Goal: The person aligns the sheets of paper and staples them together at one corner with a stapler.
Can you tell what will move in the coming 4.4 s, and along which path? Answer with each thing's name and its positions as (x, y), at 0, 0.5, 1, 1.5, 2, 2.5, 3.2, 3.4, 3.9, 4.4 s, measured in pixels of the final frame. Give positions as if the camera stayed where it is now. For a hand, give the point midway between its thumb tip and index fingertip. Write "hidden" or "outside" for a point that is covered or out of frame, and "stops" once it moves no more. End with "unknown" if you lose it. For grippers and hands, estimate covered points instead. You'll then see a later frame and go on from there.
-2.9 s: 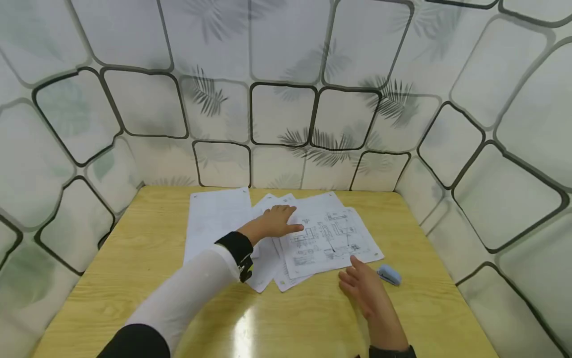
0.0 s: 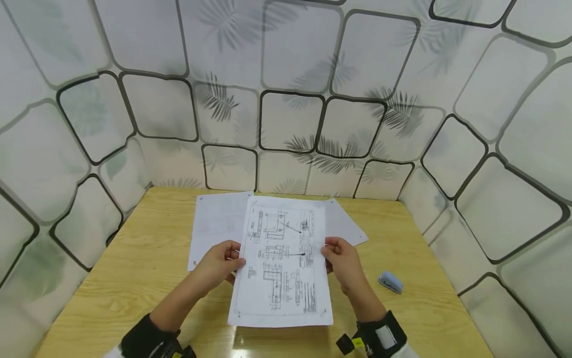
paper sheet with technical drawing: (283, 257) (277, 266) (276, 273) (275, 277) stops
left hand: (247, 256) (240, 265) (240, 270) (241, 271) (241, 271) (242, 270) (240, 264) (247, 255) (285, 235) (302, 215)
right hand: (322, 244) (315, 252) (313, 256) (311, 259) (311, 258) (312, 255) (325, 255) (334, 252) (344, 252) (344, 252)

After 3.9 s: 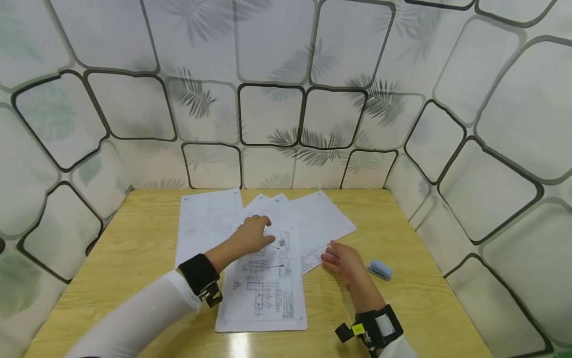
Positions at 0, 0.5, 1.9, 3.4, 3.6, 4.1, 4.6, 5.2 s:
blank white paper sheet: (311, 224) (311, 224) (320, 222) (336, 188) (338, 174) (316, 173) (268, 207) (242, 230)
left hand: (273, 231) (289, 210) (287, 201) (299, 182) (300, 173) (277, 179) (243, 208) (225, 230)
right hand: (332, 243) (333, 243) (333, 240) (361, 206) (367, 197) (357, 188) (328, 202) (310, 218)

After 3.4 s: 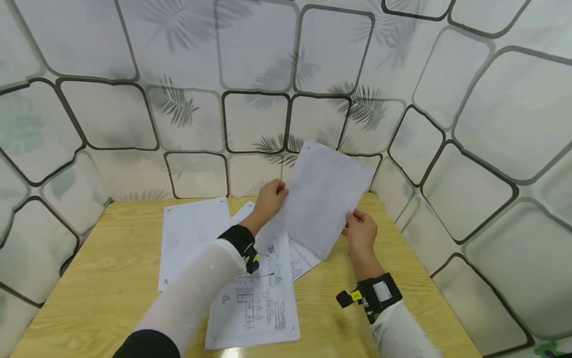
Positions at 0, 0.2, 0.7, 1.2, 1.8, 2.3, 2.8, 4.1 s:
blank white paper sheet: (324, 198) (326, 184) (308, 184) (272, 215) (256, 239) (254, 253) (256, 265) (255, 283)
left hand: (287, 188) (287, 180) (265, 187) (230, 219) (212, 242) (212, 256) (215, 266) (217, 282)
right hand: (349, 211) (354, 202) (344, 193) (316, 209) (299, 225) (295, 236) (294, 247) (288, 261)

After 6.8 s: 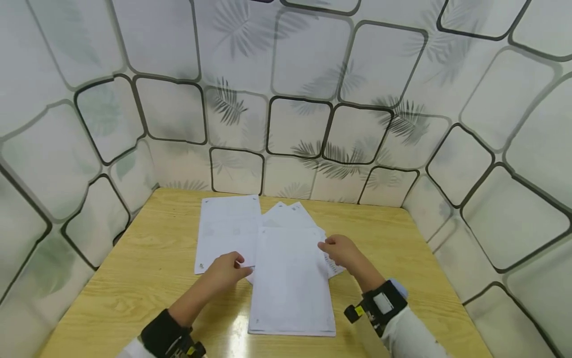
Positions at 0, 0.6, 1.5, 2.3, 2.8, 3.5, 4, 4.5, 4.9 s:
white paper sheet with faint print: (230, 232) (230, 232) (231, 230) (228, 218) (217, 198) (252, 202) (274, 222) (281, 245) (288, 251)
left hand: (247, 266) (205, 240) (201, 241) (200, 234) (183, 217) (209, 215) (231, 235) (238, 247) (245, 256)
right hand: (322, 243) (274, 212) (263, 219) (258, 216) (249, 199) (290, 197) (313, 217) (322, 239) (325, 243)

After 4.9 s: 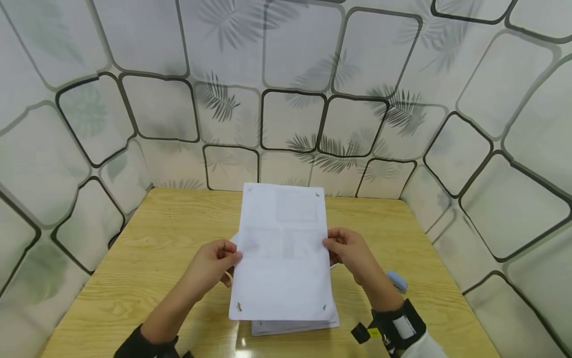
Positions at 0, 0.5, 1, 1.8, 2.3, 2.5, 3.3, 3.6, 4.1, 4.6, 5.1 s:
white paper sheet with faint print: (282, 249) (286, 254) (285, 264) (284, 270) (284, 271) (285, 272) (288, 274) (289, 273) (287, 273) (282, 274) (282, 274)
left hand: (241, 255) (246, 262) (248, 270) (250, 276) (250, 278) (249, 279) (251, 280) (253, 281) (252, 281) (241, 254) (230, 243)
right hand: (323, 238) (324, 244) (321, 252) (318, 255) (320, 257) (321, 257) (325, 263) (324, 265) (324, 266) (329, 230) (324, 214)

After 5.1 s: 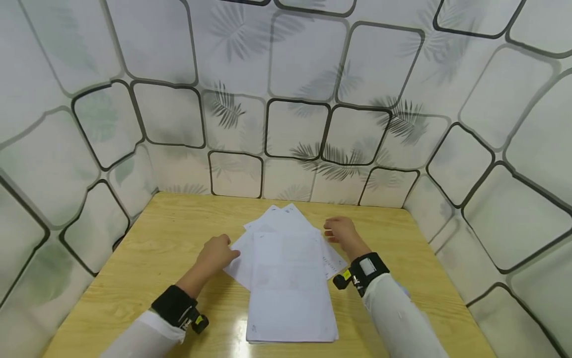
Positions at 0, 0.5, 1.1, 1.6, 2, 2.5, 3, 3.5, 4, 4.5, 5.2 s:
white paper sheet with two gray blocks: (243, 253) (245, 251) (246, 248) (268, 218) (272, 209) (275, 192) (281, 183) (287, 205) (282, 239) (288, 259) (287, 271)
left hand: (233, 249) (230, 255) (229, 251) (226, 237) (226, 217) (225, 196) (230, 196) (243, 224) (246, 227) (250, 245) (252, 257)
right hand: (327, 222) (321, 226) (318, 228) (319, 214) (320, 199) (328, 179) (313, 186) (324, 198) (324, 222) (325, 234) (322, 247)

